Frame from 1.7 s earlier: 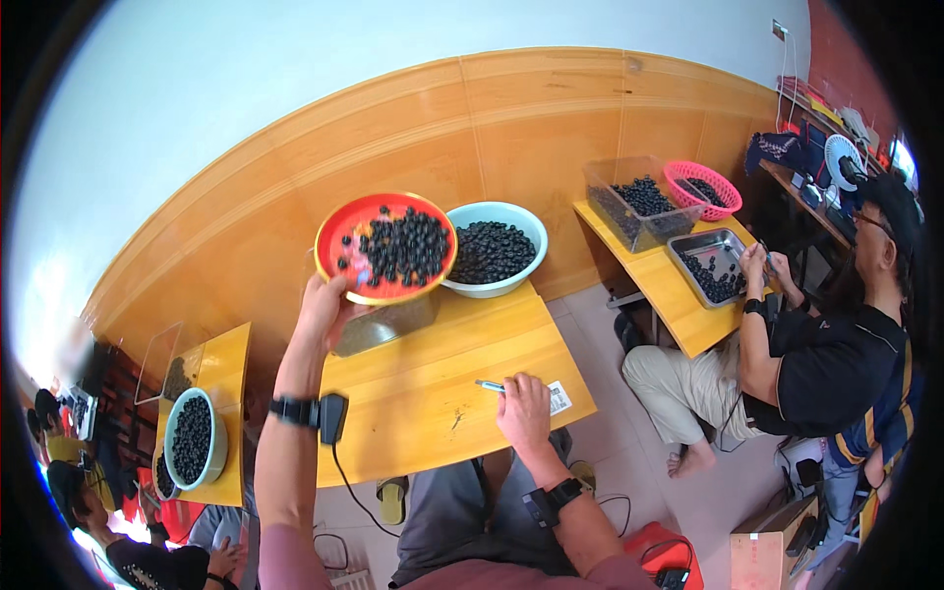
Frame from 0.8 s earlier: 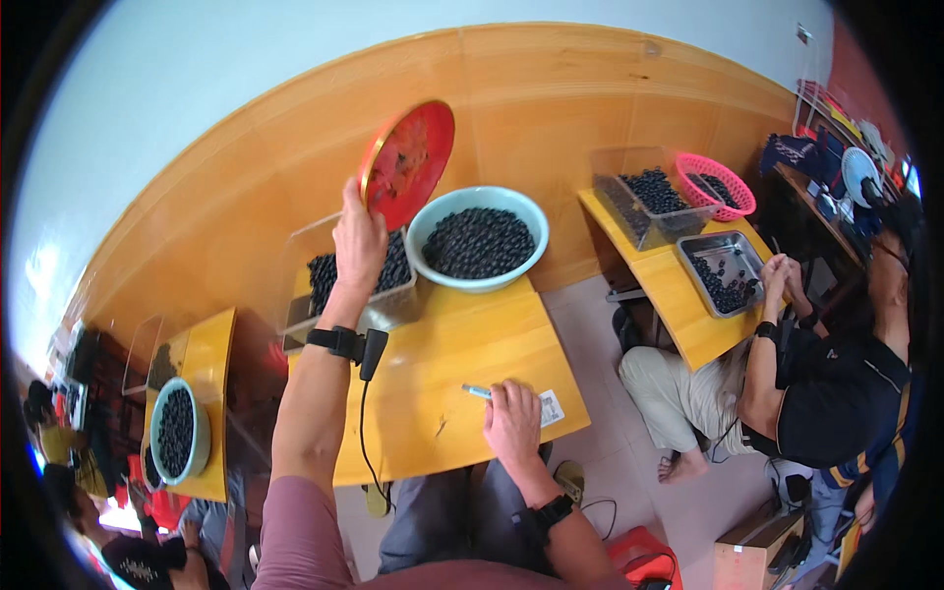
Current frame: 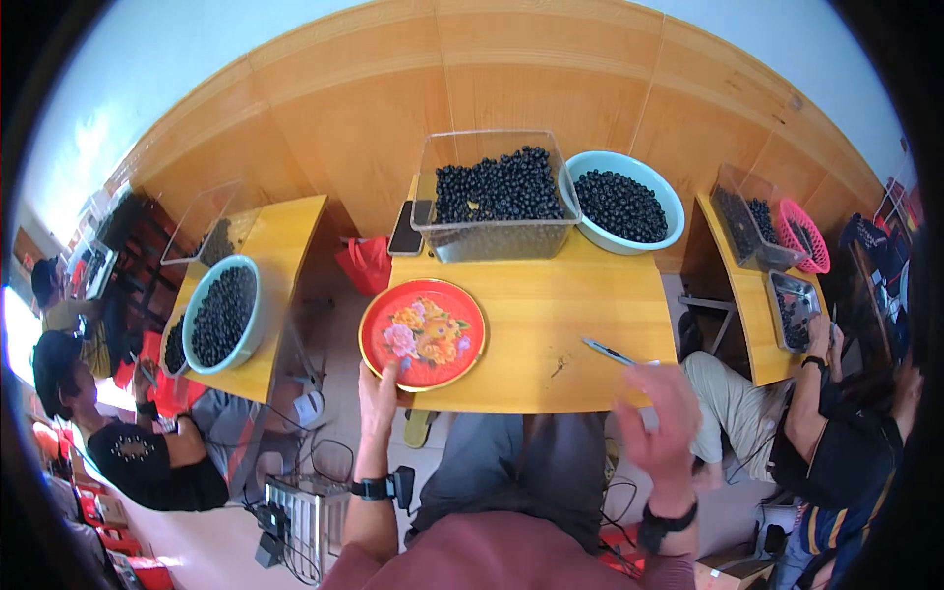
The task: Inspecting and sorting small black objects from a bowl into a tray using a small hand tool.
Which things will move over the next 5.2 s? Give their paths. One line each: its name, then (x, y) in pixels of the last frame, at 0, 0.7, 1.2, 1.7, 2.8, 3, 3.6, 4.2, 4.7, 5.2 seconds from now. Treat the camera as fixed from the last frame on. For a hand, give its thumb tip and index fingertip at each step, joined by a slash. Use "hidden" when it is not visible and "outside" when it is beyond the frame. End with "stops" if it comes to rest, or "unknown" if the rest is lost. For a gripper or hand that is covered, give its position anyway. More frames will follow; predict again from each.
red floral round tray: (423, 335) (452, 319) (463, 316) (476, 316) stops
handful of small black objects: hidden hidden hidden hidden (547, 217) (550, 212) (600, 218) (567, 273) (551, 286) (546, 292)
left hand: (398, 361)/(390, 347) (407, 349)/(381, 327) (420, 338)/(400, 320) (437, 331)/(419, 321) unknown
right hand: (622, 401)/(631, 376) outside (589, 320)/(591, 281) (544, 230)/(545, 200) (530, 224)/(538, 224) (534, 210)/(540, 211) (582, 202)/(581, 200) (561, 273)/(567, 266) (548, 285)/(547, 277) (543, 277)/(546, 272)

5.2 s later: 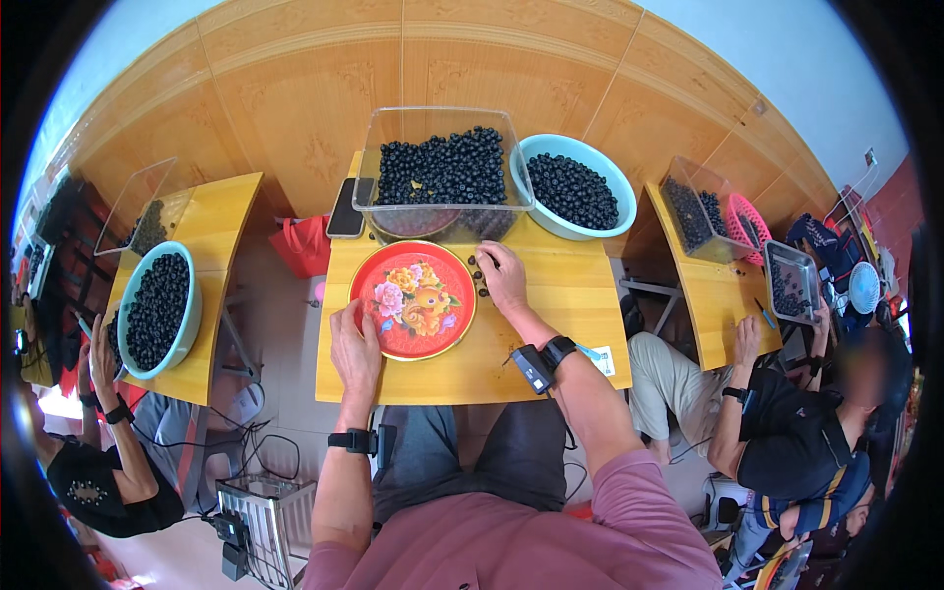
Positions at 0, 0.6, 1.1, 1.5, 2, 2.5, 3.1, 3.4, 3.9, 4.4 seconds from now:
light blue craft knife: (581, 350) (581, 350) (567, 295) (533, 254) stops
handful of small black objects: hidden hidden hidden hidden hidden hidden (483, 185) (506, 166) (532, 259) (507, 273)
right hand: (478, 256)/(480, 250) (545, 299)/(548, 290) (567, 303)/(571, 298) (537, 261)/(543, 256) (474, 189)/(478, 151) (457, 217)/(453, 186) (469, 185)/(465, 182) (484, 158)/(485, 153) (515, 267)/(519, 262) (497, 275)/(503, 263)

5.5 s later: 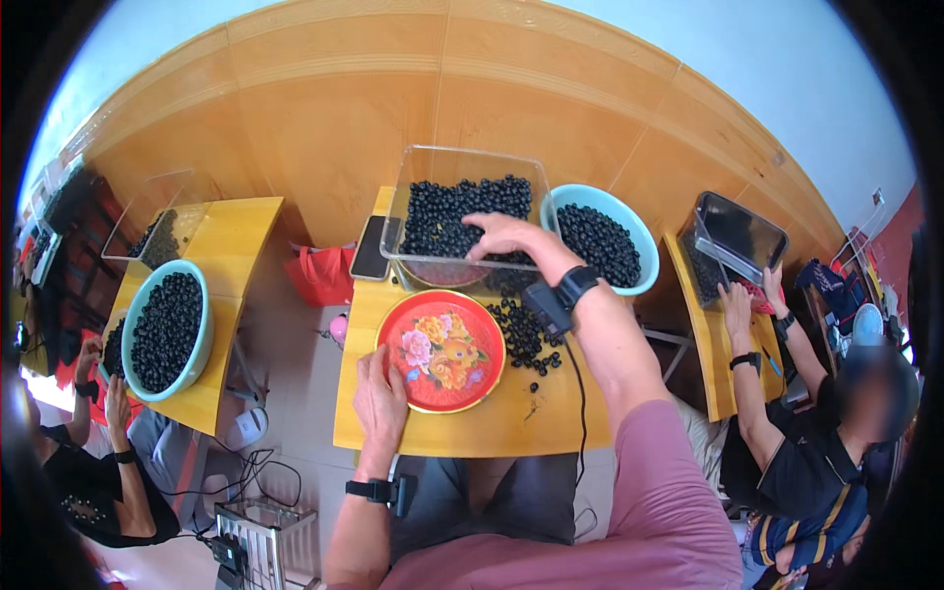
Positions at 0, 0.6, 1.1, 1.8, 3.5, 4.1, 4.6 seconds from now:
light blue craft knife: (569, 319) (569, 319) (569, 319) (569, 319) (571, 327) (571, 322) (572, 356)
handful of small black objects: hidden (492, 255) (519, 223) (528, 320) hidden hidden hidden
left hand: (393, 367)/(383, 347) (398, 365)/(387, 347) (395, 365)/(386, 344) (389, 363)/(379, 342) (382, 367)/(374, 346) (371, 369)/(364, 346) (373, 368)/(367, 344)
right hand: (469, 262)/(465, 219) (484, 263)/(470, 243) (498, 222)/(494, 219) (523, 325)/(524, 316) (571, 335)/(570, 331) (566, 328)/(565, 323) (569, 365)/(568, 358)

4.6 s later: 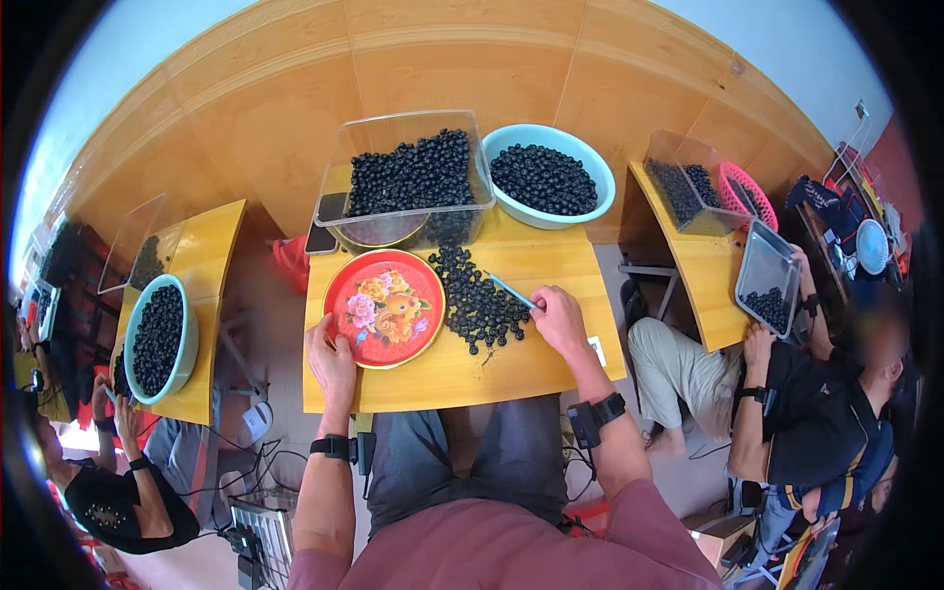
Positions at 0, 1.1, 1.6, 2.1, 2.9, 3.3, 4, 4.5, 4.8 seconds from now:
light blue craft knife: (518, 296) (539, 295) (542, 299) (541, 303) (534, 300) (529, 296) (552, 305) (528, 334) (509, 351)
left hand: (337, 338)/(329, 316) (333, 326)/(321, 310) (332, 341)/(322, 325) (333, 345)/(323, 330) (474, 354)/(451, 346) (472, 358)/(466, 347) (474, 351)/(475, 339) (471, 349)/(469, 339) (473, 354)/(466, 337)
right hand: (535, 310)/(533, 303) (545, 308)/(549, 296) (546, 319)/(555, 307) (547, 322)/(556, 313) (534, 316)/(543, 307) (532, 308)/(540, 304) (563, 322)/(562, 310) (531, 344)/(532, 327) (516, 354)/(514, 339)

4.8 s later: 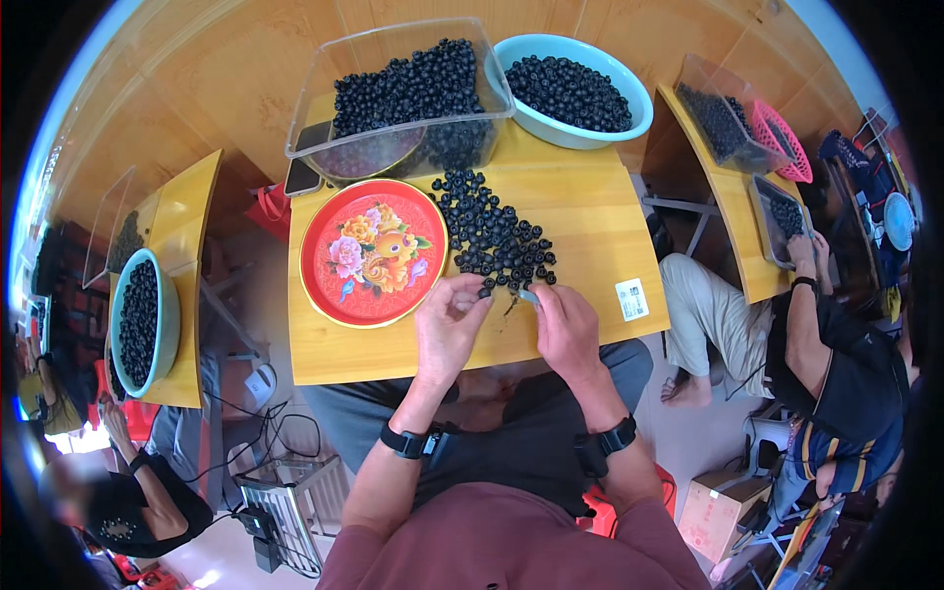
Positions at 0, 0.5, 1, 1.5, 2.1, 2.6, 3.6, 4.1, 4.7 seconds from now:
light blue craft knife: (531, 298) (515, 309) (515, 302) (520, 301) (519, 306) (513, 310) (513, 311) (515, 302) (521, 297)
left hand: (487, 300)/(477, 280) (494, 310)/(485, 286) (492, 313)/(482, 289) (491, 307)/(486, 293) (486, 304)/(483, 288) (493, 309)/(489, 287) (490, 309)/(481, 284) (488, 308)/(479, 288) (469, 290)/(470, 273)
right hand: (539, 300)/(536, 282) (528, 314)/(520, 295) (529, 314)/(521, 295) (536, 311)/(528, 292) (534, 312)/(528, 295) (527, 316)/(523, 299) (528, 315)/(525, 298) (528, 313)/(525, 296) (535, 307)/(531, 291)

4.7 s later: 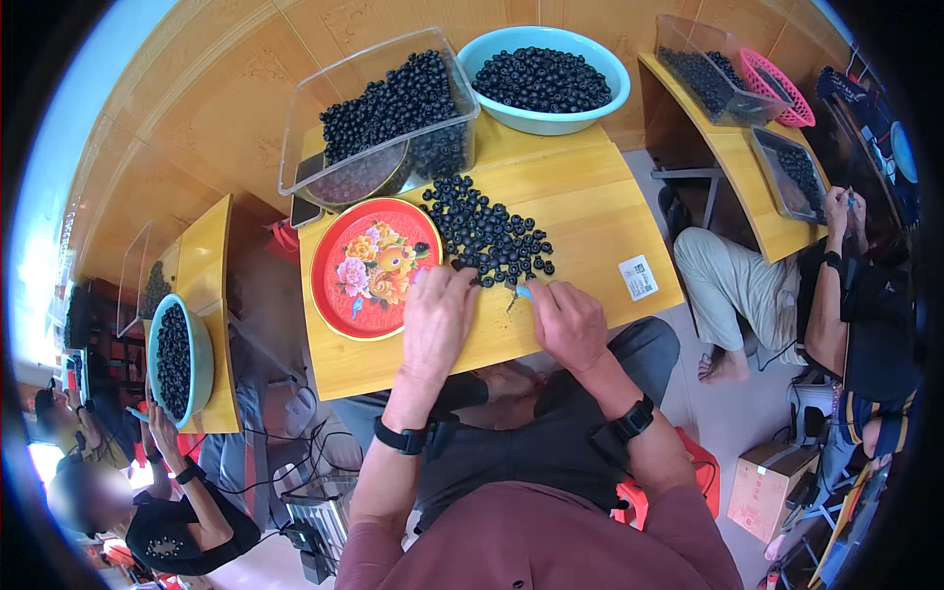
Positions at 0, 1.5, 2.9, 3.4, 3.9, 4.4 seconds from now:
small black bead-like piece: hidden (498, 303) (418, 265) stops
small black bead-like piece: hidden hidden hidden (481, 293) (489, 299) (499, 302)
left hand: (472, 292)/(470, 275) (500, 310)/(489, 291) (462, 289)/(458, 273) (483, 300)/(479, 285) (494, 305)/(486, 293) (502, 309)/(491, 291)

